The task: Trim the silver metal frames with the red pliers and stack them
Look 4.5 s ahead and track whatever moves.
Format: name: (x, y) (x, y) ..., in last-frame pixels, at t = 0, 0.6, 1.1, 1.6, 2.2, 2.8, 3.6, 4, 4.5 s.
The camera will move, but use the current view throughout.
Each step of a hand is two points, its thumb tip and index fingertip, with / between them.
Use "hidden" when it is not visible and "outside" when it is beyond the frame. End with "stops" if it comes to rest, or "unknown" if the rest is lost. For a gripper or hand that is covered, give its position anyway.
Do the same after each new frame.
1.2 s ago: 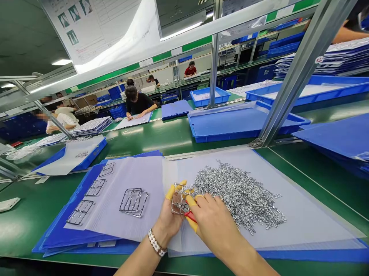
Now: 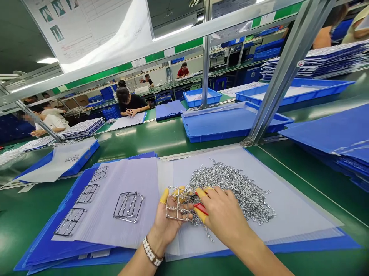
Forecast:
red-handled pliers: (199, 207) (194, 207) (194, 217) (196, 216) (194, 209) (189, 210) (191, 208) (193, 201) (192, 202)
silver metal frame: (179, 204) (180, 204) (178, 202) (177, 202) (179, 196) (177, 203) stops
left hand: (170, 189)/(184, 189) (173, 189)/(187, 193) (170, 186)/(186, 189) (168, 186)/(185, 189) (177, 194)/(177, 180) (167, 187)/(178, 181) (168, 188)/(180, 182) (170, 188)/(182, 183) (170, 190)/(179, 184)
right hand: (199, 204)/(196, 192) (202, 202)/(198, 198) (196, 214)/(194, 203) (203, 214)/(197, 204) (194, 206)/(187, 198) (190, 210)/(188, 197) (194, 208)/(192, 199) (195, 200)/(195, 195) (193, 201)/(194, 197)

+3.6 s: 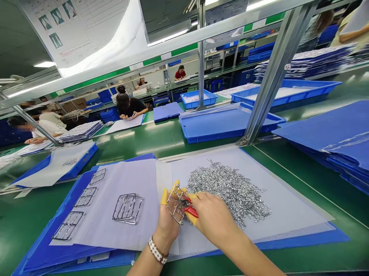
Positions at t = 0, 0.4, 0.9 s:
red-handled pliers: (189, 208) (191, 200) (190, 201)
right hand: (192, 207)/(190, 198) (193, 200)/(193, 194) (192, 201)/(192, 196)

